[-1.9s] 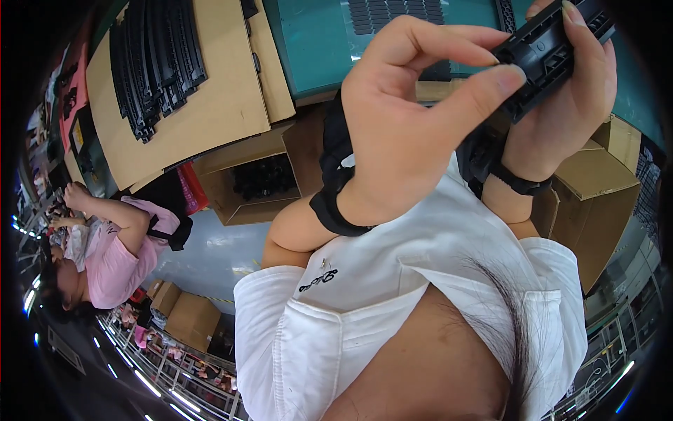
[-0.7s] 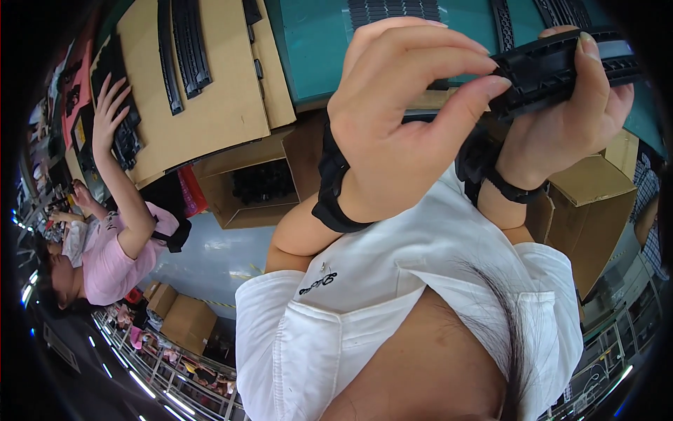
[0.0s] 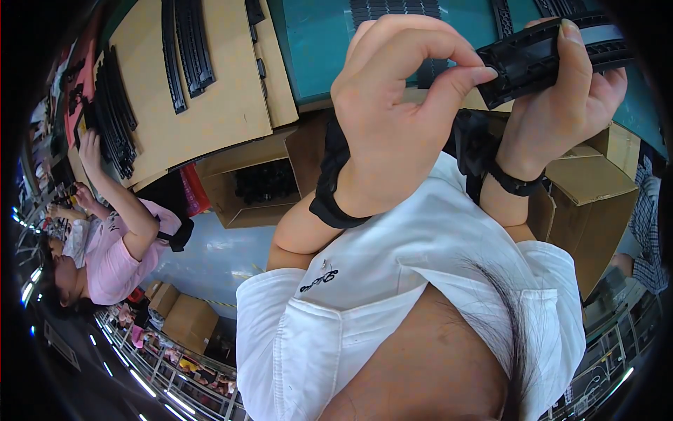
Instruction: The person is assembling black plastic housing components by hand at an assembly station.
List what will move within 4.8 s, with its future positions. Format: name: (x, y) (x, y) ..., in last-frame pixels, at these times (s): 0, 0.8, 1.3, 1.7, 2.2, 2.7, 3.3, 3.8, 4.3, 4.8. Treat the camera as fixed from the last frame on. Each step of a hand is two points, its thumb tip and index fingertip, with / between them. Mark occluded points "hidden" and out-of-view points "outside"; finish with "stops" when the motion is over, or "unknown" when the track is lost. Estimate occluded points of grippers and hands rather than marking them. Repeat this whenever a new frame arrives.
long black plastic housing: (552, 57) (557, 67) (531, 72) (547, 56) (557, 62) (558, 66) (552, 71) (558, 78) (562, 88) (565, 90)
left hand: (485, 81)/(470, 57) (512, 110)/(495, 87) (491, 100)/(489, 95) (403, 55)/(410, 50) (410, 79)/(415, 75) (414, 83)/(422, 74) (413, 80)/(423, 72) (407, 75)/(414, 73) (403, 71)/(414, 66) (405, 75)/(414, 63)
right hand: (571, 32)/(588, 49) (572, 31)/(562, 28) (535, 23)/(533, 26) (552, 23)/(550, 23) (562, 22)/(565, 24) (567, 25)/(566, 25) (561, 21)/(561, 24) (571, 24)/(569, 32) (586, 32)/(579, 42) (587, 35)/(582, 42)

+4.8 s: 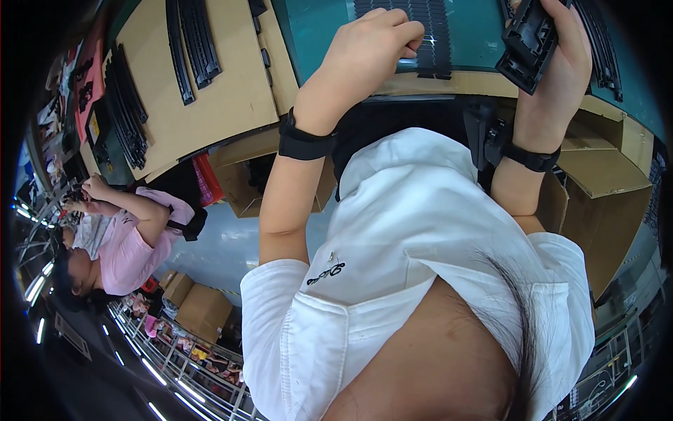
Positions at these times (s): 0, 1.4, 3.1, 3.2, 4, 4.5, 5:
long black plastic housing: (533, 38) (568, 40) (556, 24) (570, 27) (171, 37) (176, 36) (171, 59)
bunch of black plastic housings: hidden hidden hidden hidden (575, 10) (574, 13) outside
left hand: (402, 49)/(409, 39) (514, 74)/(506, 54) (517, 72)/(478, 27) (495, 47)/(477, 25) (179, 68)/(158, 64) (186, 63)/(163, 63) (490, 23)/outside

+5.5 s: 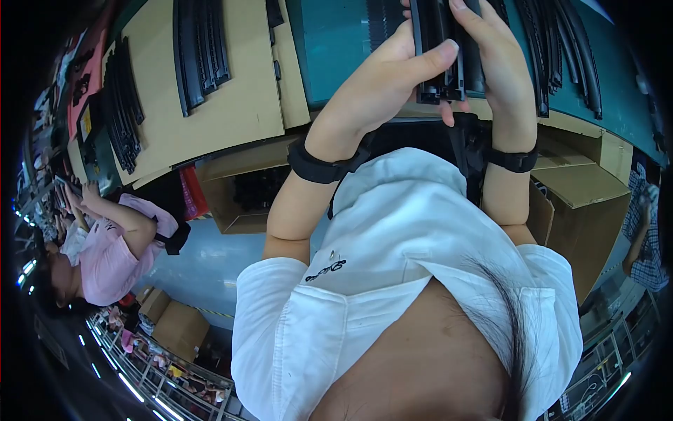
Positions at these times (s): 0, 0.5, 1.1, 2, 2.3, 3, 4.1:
bunch of black plastic housings: (444, 44) (439, 49) (446, 47) (447, 51) (453, 60) (490, 90) (490, 87)
left hand: (464, 58)/(465, 29) (453, 73)/(455, 31) (434, 73)/(435, 58) (459, 71)/(441, 58) (450, 53)/(464, 72) (450, 57)/(498, 133) (402, 67)/(423, 63)
right hand: (459, 4)/outside (440, 1)/outside (470, 1)/outside (535, 38)/outside (520, 21)/outside (516, 29)/(497, 19) (499, 22)/(495, 23)

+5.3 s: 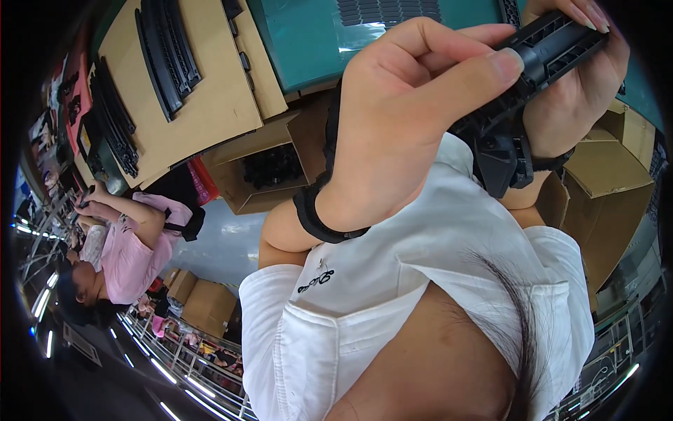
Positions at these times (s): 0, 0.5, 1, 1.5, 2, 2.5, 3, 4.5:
bunch of black plastic housings: (547, 58) (549, 58) (549, 59) (546, 62) (549, 66) (556, 71) (536, 55) (543, 56)
small black adhesive strip: (531, 65) (534, 65) (535, 67) (531, 72) (536, 72) (543, 80) (516, 63) (536, 57)
left hand: (505, 69)/(490, 50) (501, 62)/(488, 49) (500, 65)/(491, 56) (503, 68)/(496, 59) (498, 68)/(494, 63) (495, 66)/(491, 63) (381, 40)/(386, 37) (444, 34)/(440, 38)

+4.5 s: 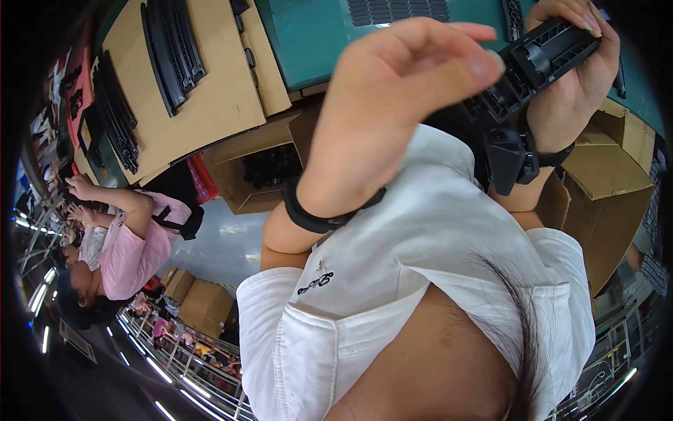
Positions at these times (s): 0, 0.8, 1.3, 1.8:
small black adhesive strip: (537, 59) (550, 67) (550, 63) (528, 60)
left hand: (448, 33)/(444, 38) (511, 77)/(499, 66) (507, 82)/(496, 72) (411, 39)/(408, 33)

